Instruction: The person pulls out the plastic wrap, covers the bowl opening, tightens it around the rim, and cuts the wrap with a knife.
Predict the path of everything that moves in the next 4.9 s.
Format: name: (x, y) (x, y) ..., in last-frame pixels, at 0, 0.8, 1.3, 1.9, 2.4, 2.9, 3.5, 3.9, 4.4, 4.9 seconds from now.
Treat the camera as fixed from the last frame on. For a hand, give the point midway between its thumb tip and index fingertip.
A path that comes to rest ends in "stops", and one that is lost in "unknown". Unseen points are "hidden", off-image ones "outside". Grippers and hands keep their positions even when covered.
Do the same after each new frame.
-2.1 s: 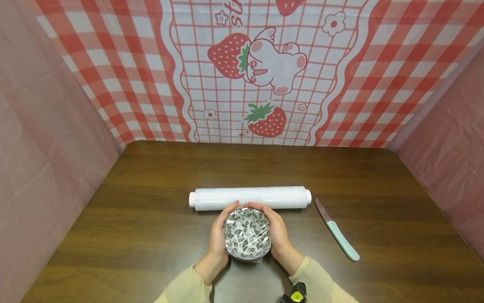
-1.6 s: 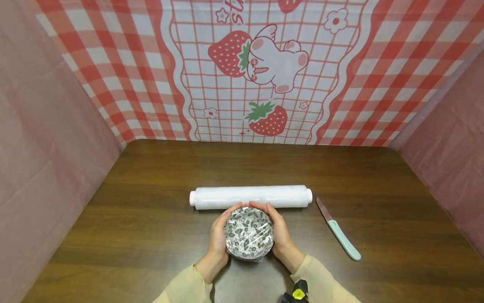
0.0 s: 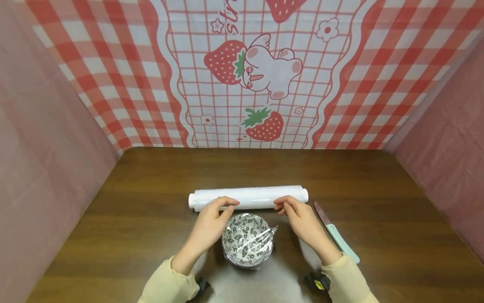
folding knife with mint-green handle: (337, 233) (337, 233) (337, 233) (336, 235) (333, 232) (320, 226) (303, 228) (292, 232) (283, 230) (263, 211)
left hand: (240, 204) (253, 198) (273, 201) (287, 210) (292, 216) (293, 216) (292, 214) (290, 222) (283, 224) (260, 207)
right hand: (283, 203) (336, 212) (338, 221) (333, 227) (332, 226) (319, 221) (301, 224) (293, 228) (283, 225) (266, 209)

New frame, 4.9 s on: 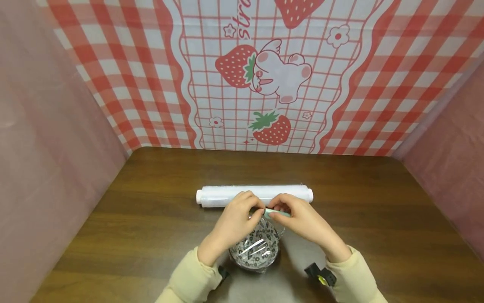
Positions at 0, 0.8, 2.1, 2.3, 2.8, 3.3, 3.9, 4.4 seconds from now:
folding knife with mint-green handle: (271, 213) (256, 195) (254, 190) (253, 192) (252, 196) (252, 199) stops
left hand: (267, 210) (253, 193) stops
right hand: (273, 212) (260, 194) (256, 184) (255, 185) (255, 186) (255, 187) (254, 188) (251, 189)

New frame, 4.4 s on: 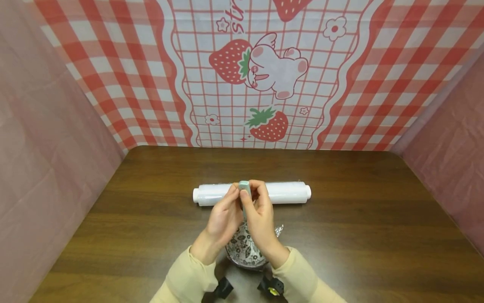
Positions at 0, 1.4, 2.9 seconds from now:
folding knife with mint-green handle: (245, 200) (271, 208) (309, 228)
right hand: (247, 187) (272, 194) (303, 221)

